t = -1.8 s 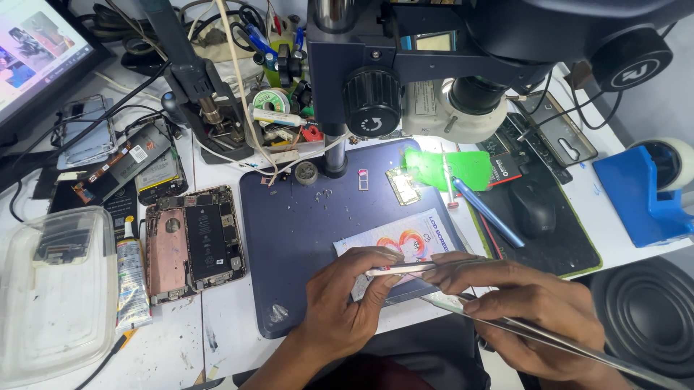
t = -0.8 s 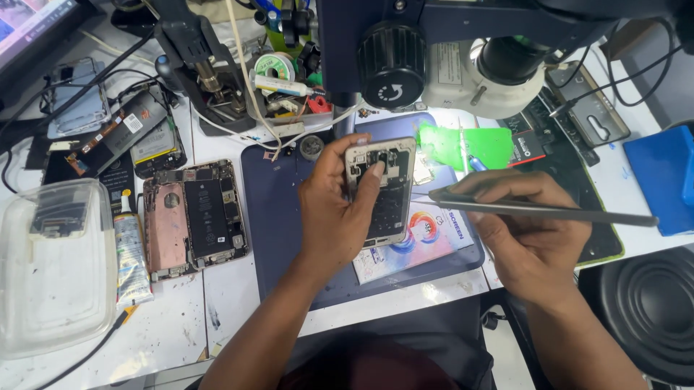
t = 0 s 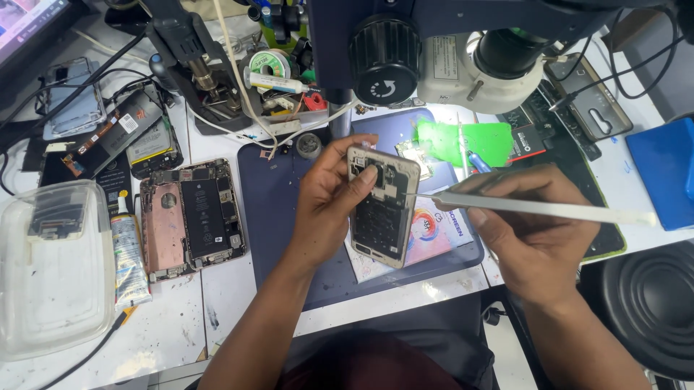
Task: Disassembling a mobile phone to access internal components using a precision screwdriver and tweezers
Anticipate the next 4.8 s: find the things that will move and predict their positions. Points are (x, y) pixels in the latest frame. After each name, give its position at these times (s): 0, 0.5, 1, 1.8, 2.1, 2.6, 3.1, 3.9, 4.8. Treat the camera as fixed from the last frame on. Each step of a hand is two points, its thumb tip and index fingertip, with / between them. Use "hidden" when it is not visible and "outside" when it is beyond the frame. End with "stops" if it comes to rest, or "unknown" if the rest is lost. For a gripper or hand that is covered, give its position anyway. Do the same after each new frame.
opened silver phone frame: (383, 206) (383, 223) (390, 227) (392, 227) (392, 232) (390, 238) (385, 235) (387, 238) (391, 233)
long metal tweezers: (542, 208) (551, 248) (529, 287) (527, 290) (526, 317) (492, 338) (491, 323) (509, 315) (548, 253)
left hand: (374, 172)/(374, 140) (378, 190)/(382, 170) (387, 202)/(388, 180) (386, 203)/(388, 181) (384, 210)/(388, 187) (381, 220)/(385, 195) (377, 213)/(380, 188) (379, 223)/(383, 198) (393, 235)/(378, 228)
right hand: (471, 208)/(490, 196) (475, 238)/(494, 221) (452, 251)/(460, 236) (454, 255)/(459, 238) (450, 268)/(454, 254) (437, 298)/(437, 273) (433, 279)/(438, 263) (446, 279)/(448, 260) (487, 253)/(474, 245)

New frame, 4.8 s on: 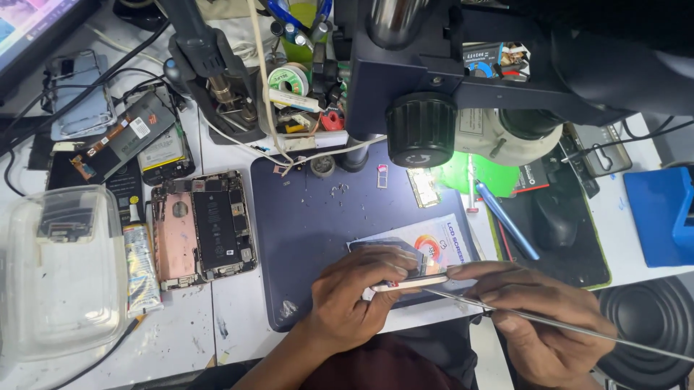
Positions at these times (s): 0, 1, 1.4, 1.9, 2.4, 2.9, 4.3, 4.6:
opened silver phone frame: (410, 282) (412, 270) (411, 269) (408, 258) (401, 229) (404, 227) (397, 247) (399, 247)
long metal tweezers: (555, 323) (557, 316) (557, 325) (552, 309) (544, 256) (534, 236) (602, 207) (599, 226)
left hand: (411, 283)/(398, 275) (406, 278)/(401, 262) (414, 275)/(402, 262) (413, 263)/(400, 249) (408, 233)/(394, 207) (430, 239)/(404, 213) (417, 278)/(425, 208) (418, 287)/(418, 218)
right hand: (500, 315)/(486, 301) (490, 298)/(481, 288) (486, 301)/(480, 290) (496, 296)/(481, 282) (484, 243)/(473, 235) (482, 230)/(476, 223) (592, 226)/(601, 211) (466, 196)/(478, 180)

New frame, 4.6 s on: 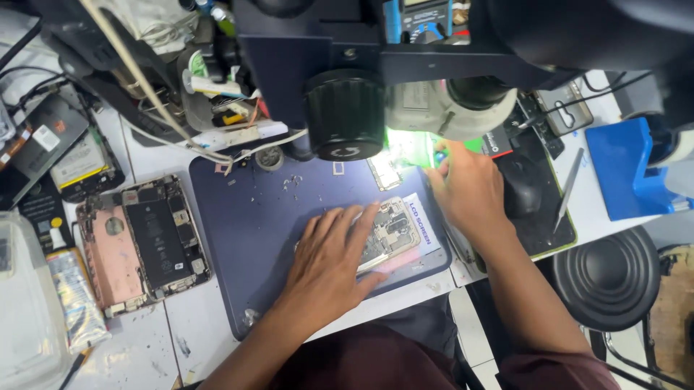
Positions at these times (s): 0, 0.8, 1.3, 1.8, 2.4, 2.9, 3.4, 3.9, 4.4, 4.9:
opened silver phone frame: (360, 238) (312, 253) stops
silver precision screwdriver with red cap: (432, 160) (337, 227) (312, 225) (306, 227) (298, 230) (300, 234) (299, 242) hidden hidden hidden
small phone camera cover module: (396, 224) hidden hidden (353, 238) stops
flat LCD screen box: (382, 238) (337, 244) stops
left hand: (385, 277)/(376, 206) (374, 269)/(369, 223) (371, 268)/(361, 224) (360, 267)/(341, 219) (358, 245)/(351, 225) (318, 218)/(324, 206) (348, 258)/(338, 233) stops
right hand: (428, 174)/(439, 155) (396, 227)/(399, 221) (373, 231)/(384, 223) (391, 227)/(348, 211) (385, 233)/(364, 234) (362, 237)/(375, 230) (351, 242)/(382, 241) (362, 252)/(343, 236) (389, 235)/(348, 244) (378, 247)/(362, 245)

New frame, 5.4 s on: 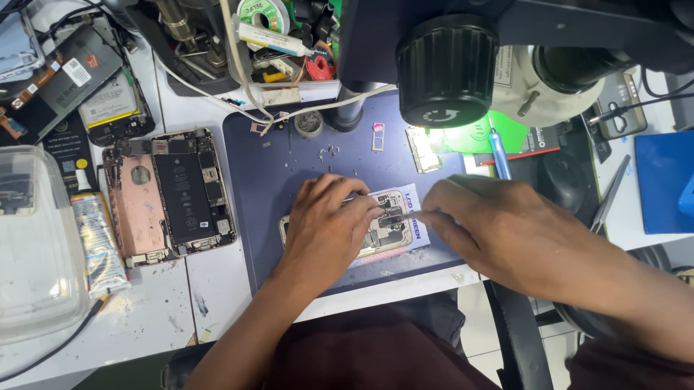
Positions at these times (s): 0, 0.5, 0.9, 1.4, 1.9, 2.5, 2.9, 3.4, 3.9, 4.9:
silver precision screwdriver with red cap: (403, 217) (407, 225) (401, 226) hidden hidden (465, 176) (477, 162) stops
left hand: (381, 214)/(373, 209) (396, 248)/(381, 213) (396, 248)/(381, 212) (395, 248)/(381, 213) (390, 245)/(382, 214) (358, 191)/(362, 187) (381, 242)/(370, 200) (381, 246)/(367, 201) stops
right hand: (427, 229)/(437, 217) (421, 236)/(431, 228) (412, 236)/(434, 232) (443, 241)/(397, 230) (436, 238)/(406, 234) (465, 182)/(467, 180) (421, 221)/(418, 207) (404, 225)/(403, 211) (408, 218)/(403, 208) (402, 231)/(404, 220)

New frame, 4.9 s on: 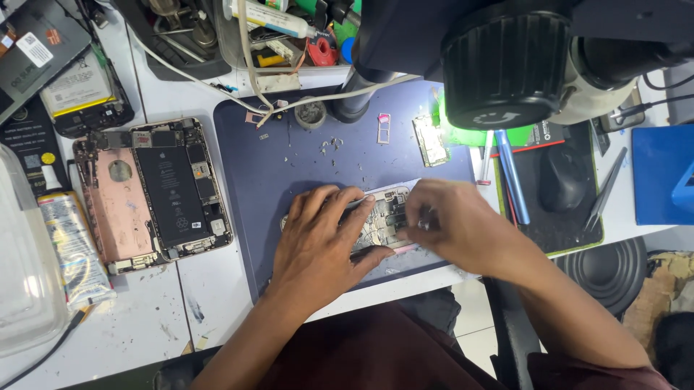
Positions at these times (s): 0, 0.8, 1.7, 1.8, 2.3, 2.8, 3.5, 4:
small phone camera cover module: (396, 218) (398, 216) (399, 216) (400, 214) (449, 209) (431, 234) (421, 271) (422, 274)
left hand: (387, 247)/(373, 201) (386, 246)/(373, 199) (385, 248)/(374, 201) (385, 248)/(374, 200) (395, 250)/(372, 204) (423, 240)/(413, 235) (414, 270)/(406, 271) (422, 271)/(412, 274)
right hand: (410, 228)/(411, 216) (409, 231)/(407, 206) (410, 233)/(407, 206) (411, 231)/(407, 204) (451, 224)/(465, 202) (430, 245)/(443, 226) (421, 279)/(423, 263) (428, 267)/(430, 268)

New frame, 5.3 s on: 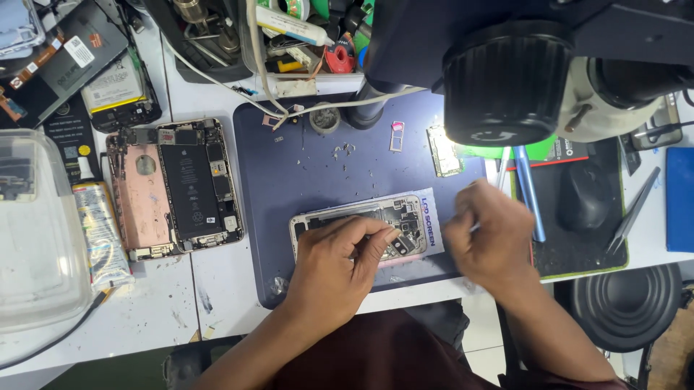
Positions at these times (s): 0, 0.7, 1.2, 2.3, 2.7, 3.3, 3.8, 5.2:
small phone camera cover module: (399, 245) (413, 245) (411, 266) (408, 220) stops
left hand: (393, 230)/(386, 235) (402, 255)/(403, 249) (400, 265)/(397, 264) (388, 224)/(398, 222) (413, 243)/(402, 222) (412, 254)/(404, 227) (412, 255)/(399, 232) (413, 256)/(398, 235)
right hand: (466, 213)/(463, 220) (411, 261)/(419, 239) (411, 277)/(418, 254) (421, 231)/(417, 211) (423, 226)/(415, 213) (434, 239)/(417, 219) (424, 227)/(417, 219) (414, 233)/(417, 213)

